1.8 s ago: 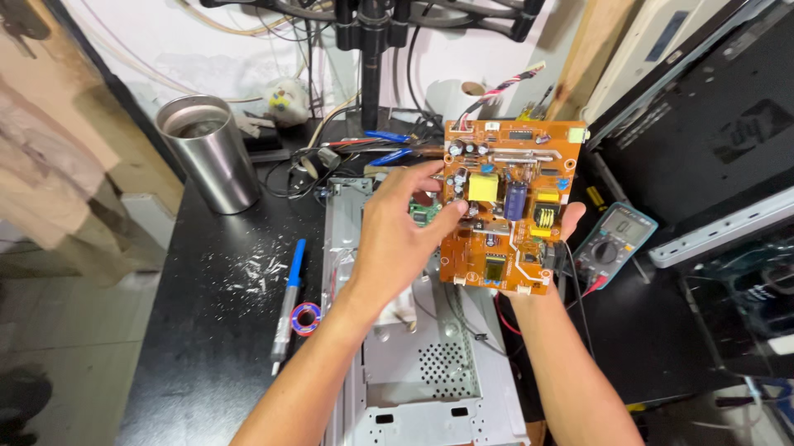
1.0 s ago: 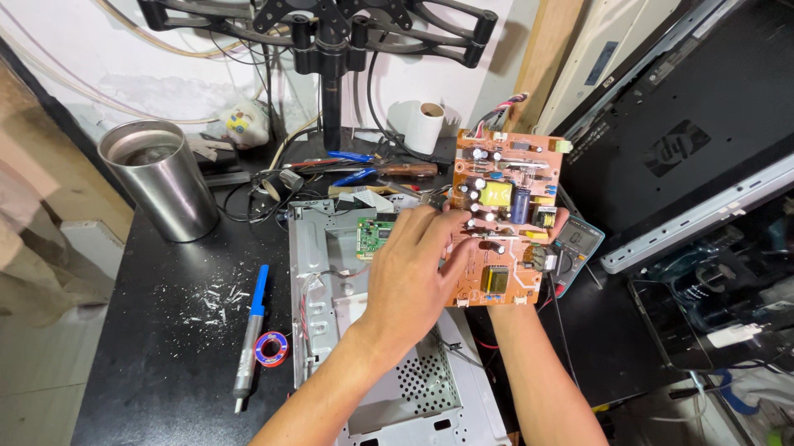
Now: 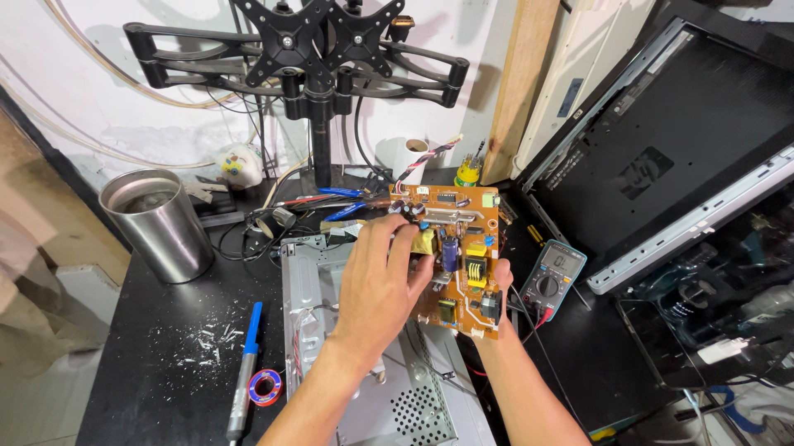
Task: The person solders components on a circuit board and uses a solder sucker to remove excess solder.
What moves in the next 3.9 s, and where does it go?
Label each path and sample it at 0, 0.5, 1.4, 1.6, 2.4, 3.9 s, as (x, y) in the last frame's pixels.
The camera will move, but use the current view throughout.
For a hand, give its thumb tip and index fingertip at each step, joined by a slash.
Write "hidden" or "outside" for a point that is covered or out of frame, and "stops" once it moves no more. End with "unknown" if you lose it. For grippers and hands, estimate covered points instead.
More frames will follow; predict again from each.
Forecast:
orange and green power supply circuit board: (447, 258) (444, 258) (439, 258) (433, 258) (378, 273) (414, 283)
left hand: (426, 259)/(412, 227) (426, 257)/(421, 228) (418, 259)/(418, 226) (407, 262)/(413, 223) (358, 311)/(364, 292) (378, 326)/(382, 277)
right hand: (491, 253)/(456, 230) (506, 257)/(450, 226) (493, 251)/(443, 226) (480, 276)/(440, 237) (371, 344)/(414, 283) (470, 296)/(416, 263)

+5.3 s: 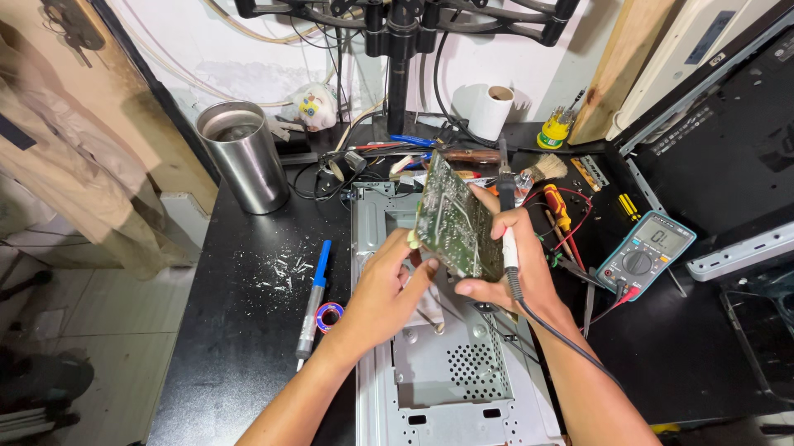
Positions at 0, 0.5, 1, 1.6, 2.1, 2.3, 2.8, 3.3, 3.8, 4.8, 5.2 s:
orange and green power supply circuit board: (459, 225) (437, 237) (433, 237) (435, 242) (435, 242) (435, 250) (433, 268) (431, 269) (432, 275) stops
soldering iron with white handle: (507, 217) (489, 220) (476, 224) (479, 226) (476, 227) (468, 232) (452, 244) (448, 244) (473, 234) (498, 226) (489, 227)
red and blue solder wire spool: (329, 317) (329, 317) (329, 317) (329, 317) (329, 317) (329, 317) (329, 317) (329, 317) (333, 315) (319, 244) (343, 265)
left hand: (432, 267)/(440, 238) (397, 265)/(402, 247) (366, 236)/(384, 222) (373, 255)/(381, 227) (370, 253)/(378, 229) (375, 256)/(380, 239) (325, 275)/(322, 252) (332, 287)/(329, 267) (335, 338)/(328, 312) (334, 234)/(338, 224) (368, 258)/(373, 248)
right hand: (455, 286)/(496, 232) (435, 300)/(474, 245) (427, 299)/(462, 258) (427, 297)/(466, 260) (424, 298)/(459, 261) (429, 307)/(458, 262) (426, 320)/(449, 268) (425, 321)/(442, 267) (459, 247)/(455, 239) (509, 233)/(489, 210) (490, 228)/(494, 221)

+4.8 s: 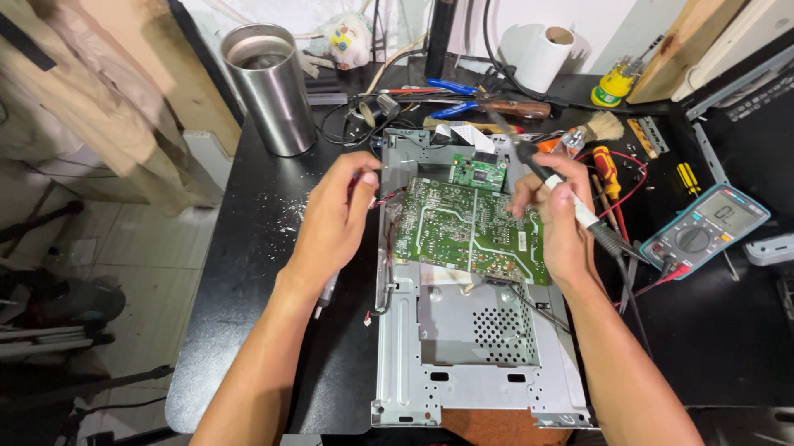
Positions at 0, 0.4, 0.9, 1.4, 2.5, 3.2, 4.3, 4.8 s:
soldering iron with white handle: (551, 180) (536, 181) (519, 204) (518, 202) (516, 200) (514, 202) (509, 211) (506, 212)
red and blue solder wire spool: (356, 183) (380, 208) (379, 212) (373, 209) (383, 210) (391, 211) (395, 215) (396, 216)
left hand: (370, 176)/(373, 166) (403, 205)/(409, 195) (397, 215)/(407, 199) (391, 216)/(401, 199) (406, 213)/(405, 200) (412, 215)/(409, 203) stops
right hand: (564, 188)/(540, 161) (538, 182)/(542, 175) (518, 197)/(531, 190) (520, 189)/(530, 192) (523, 187)/(531, 189) (517, 188)/(524, 191) (505, 202)/(523, 198) (502, 205)/(520, 200)

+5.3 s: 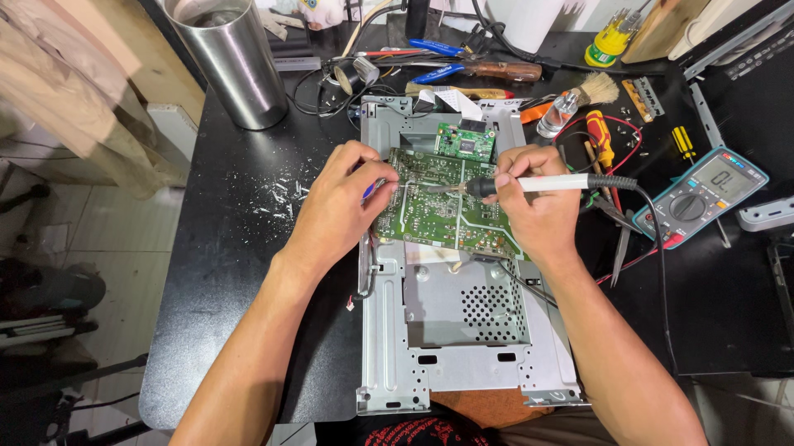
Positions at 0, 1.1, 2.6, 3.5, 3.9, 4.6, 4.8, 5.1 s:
orange and green power supply circuit board: (455, 204) (455, 204) (452, 182) (537, 155) (562, 149) (492, 144) (487, 148) (481, 151)
soldering iron with white handle: (501, 186) (511, 179) (498, 170) hidden hidden (555, 141) (551, 143) (553, 137)
red and blue solder wire spool: (371, 190) (308, 211) (267, 158) hidden hidden hidden hidden hidden
left hand: (395, 190)/(391, 178) (320, 229)/(329, 198) (283, 145)/(298, 134) (307, 149)/(322, 139) (306, 149)/(320, 138) (299, 143)/(314, 132) stops
right hand: (498, 177)/(516, 171) (510, 167)/(528, 163) (457, 251)/(484, 187) (623, 179)/(548, 127) (658, 169)/(562, 110) (487, 222)/(535, 158) (472, 221)/(531, 163) (467, 225)/(526, 169)

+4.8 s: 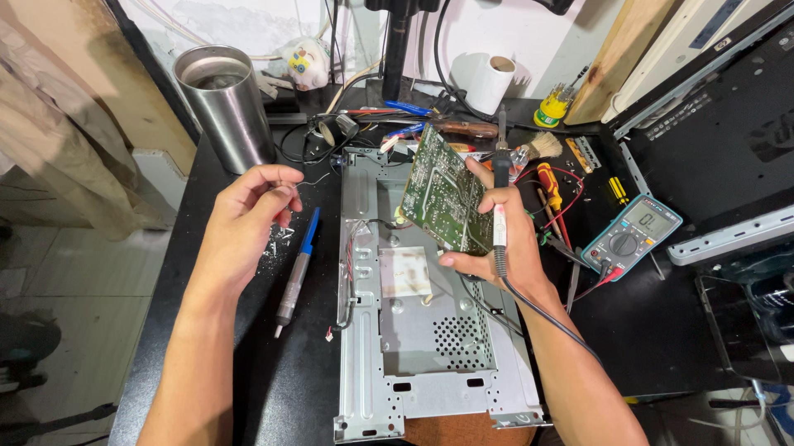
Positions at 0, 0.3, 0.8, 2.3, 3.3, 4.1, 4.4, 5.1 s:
orange and green power supply circuit board: (449, 196) (445, 198) (439, 210) (446, 202) (451, 201) (496, 182) (520, 186) (531, 190)
soldering iron with white handle: (500, 192) (501, 187) (486, 199) (498, 198) (505, 197) (535, 186) hidden hidden
right hand: (439, 258)/(486, 207) (435, 261)/(481, 213) (427, 270)/(468, 221) (428, 259)/(474, 217) (430, 262)/(477, 213) (502, 242)/(513, 180) (557, 218)/(535, 167) (612, 194)/(524, 141)

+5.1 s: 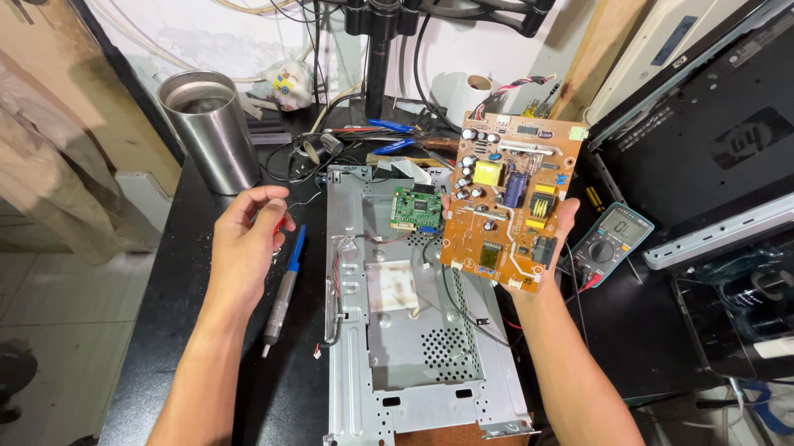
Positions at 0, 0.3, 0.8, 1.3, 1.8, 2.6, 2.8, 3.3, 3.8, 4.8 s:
orange and green power supply circuit board: (511, 202) (508, 201) (420, 239) (406, 269) (405, 270) (409, 272) stops
soldering iron with white handle: hidden hidden (455, 227) (422, 243) (421, 245) (441, 234) (451, 225) (474, 222) (462, 221) (445, 232)
red and blue solder wire spool: (278, 223) (277, 223) (267, 223) (283, 231) (281, 230) (299, 235) (303, 242) (293, 244) (288, 246) (274, 252)
left hand: (280, 202)/(288, 193) (280, 201)/(287, 193) (268, 202)/(275, 195) (310, 224)/(312, 218) (300, 234)/(298, 209) (320, 245)/(305, 219) (326, 251)/(312, 223) (311, 253)/(294, 230) (309, 236)/(294, 222) (353, 326)/(362, 225)
right hand: (585, 204)/(502, 157) (581, 205)/(491, 159) (418, 305)/(428, 234) (401, 323)/(401, 255) (402, 329)/(398, 254) (419, 264)/(420, 240) (436, 244)/(436, 214) (480, 221)/(468, 211) (463, 221)/(456, 210) (424, 261)/(430, 235)

